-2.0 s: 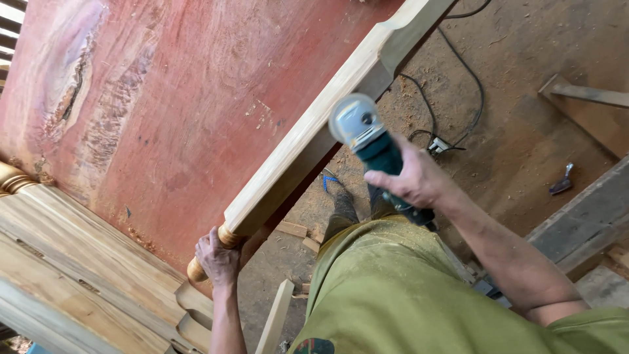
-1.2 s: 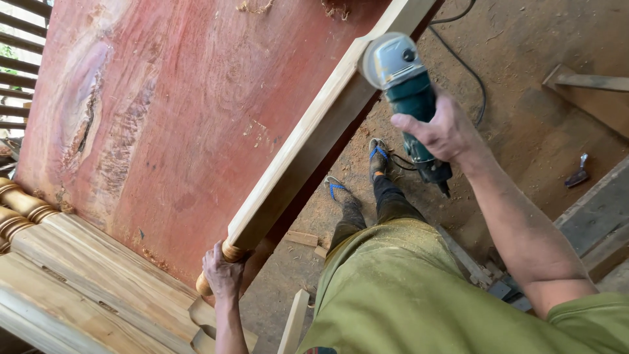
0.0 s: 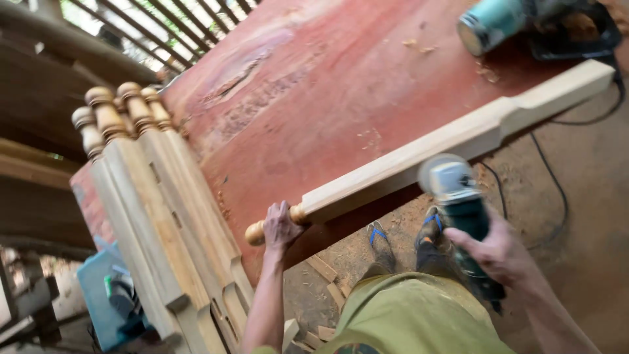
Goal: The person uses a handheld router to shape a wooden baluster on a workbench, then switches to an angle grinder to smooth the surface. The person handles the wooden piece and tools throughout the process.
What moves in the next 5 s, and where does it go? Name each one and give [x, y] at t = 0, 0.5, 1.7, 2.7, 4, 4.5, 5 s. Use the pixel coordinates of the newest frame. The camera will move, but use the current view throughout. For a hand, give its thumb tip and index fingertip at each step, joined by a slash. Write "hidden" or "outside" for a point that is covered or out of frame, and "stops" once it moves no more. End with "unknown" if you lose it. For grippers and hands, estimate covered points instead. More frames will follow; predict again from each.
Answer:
teal angle grinder: [464, 218] [501, 238] [470, 267] [417, 232] [481, 192] [483, 186] [508, 171]
wooden baluster with slots: [423, 157] [396, 153] [387, 173] [405, 173] [399, 171] [393, 168] [392, 170]
left hand: [299, 221]/[287, 212] [333, 210]/[308, 170] [278, 236]/[278, 219] [301, 241]/[281, 220] stops
right hand: [449, 231]/[456, 217] [483, 244]/[496, 235] [442, 270]/[460, 259] [405, 247]/[418, 236] [470, 201]/[471, 192] [475, 194]/[478, 189] [496, 179]/[498, 175]

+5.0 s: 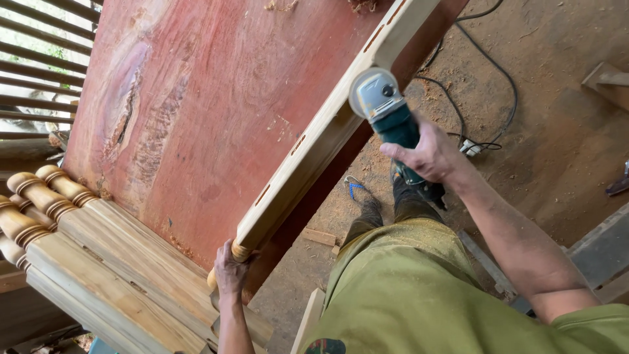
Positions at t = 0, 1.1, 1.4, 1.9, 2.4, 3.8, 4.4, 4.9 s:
teal angle grinder: [395, 128] [373, 229] [397, 231] [392, 209] [468, 166] outside hidden hidden
wooden baluster with slots: [319, 143] [326, 159] [324, 156] [317, 172] [317, 172] [302, 119] [333, 81] [299, 74]
left hand: [259, 254]/[237, 240] [240, 267]/[235, 252] [264, 262]/[233, 254] [369, 282]/[369, 267] [333, 206]/[284, 177] [287, 156]/[270, 146] [311, 149]/[287, 133] [238, 136]/[220, 149]
right hand: [382, 147]/[392, 131] [353, 254]/[360, 226] [378, 250]/[389, 229] [380, 218]/[384, 213] [477, 174]/[449, 163] outside unknown

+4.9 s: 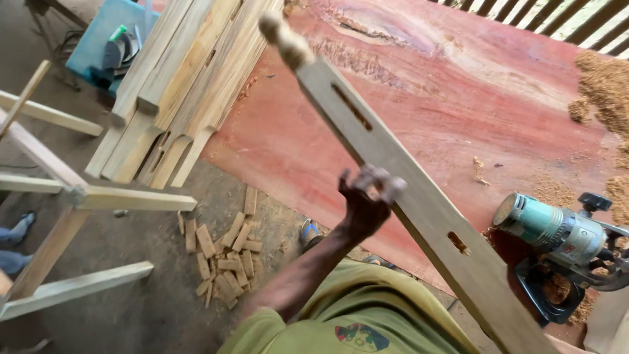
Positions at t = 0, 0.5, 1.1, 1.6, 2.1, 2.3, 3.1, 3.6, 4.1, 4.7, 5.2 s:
wooden baluster with slots: [432, 216] [341, 105] [253, 123] [224, 83] [230, 74] [226, 77] [188, 37] stops
left hand: [388, 184]/[379, 176] [330, 74]/[321, 70] [215, 116]/[218, 105] [154, 206]/[122, 169] [148, 179]/[108, 163] [144, 172]/[91, 160] [173, 172]/[173, 159] [472, 252]/[477, 227] [507, 284]/[514, 274] [523, 298]/[530, 282] outside
right hand: [538, 353]/[546, 310] [316, 219]/[338, 201] [240, 64]/[239, 70] [189, 10]/[213, 31] [205, 19]/[243, 26] [204, 25]/[238, 24] [319, 201]/[329, 185] outside outside outside outside

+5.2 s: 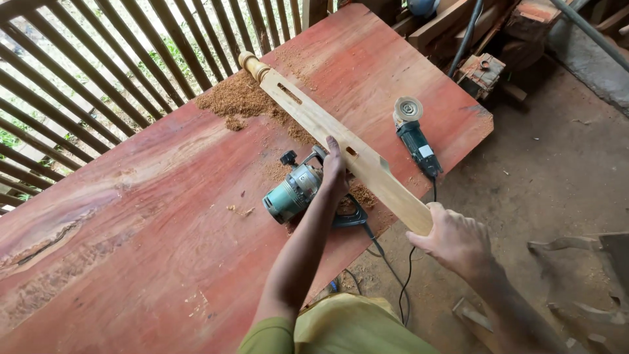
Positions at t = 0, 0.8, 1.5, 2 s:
wooden baluster with slots: [334, 140] [161, 249] [171, 251] [176, 248]
left hand: [330, 136]/[341, 153] [196, 255]/[189, 249] [215, 270]/[174, 271] [213, 262]/[171, 270]
right hand: [406, 234]/[429, 213] outside/[275, 314] [332, 239]/[321, 215] [345, 234]/[333, 212]

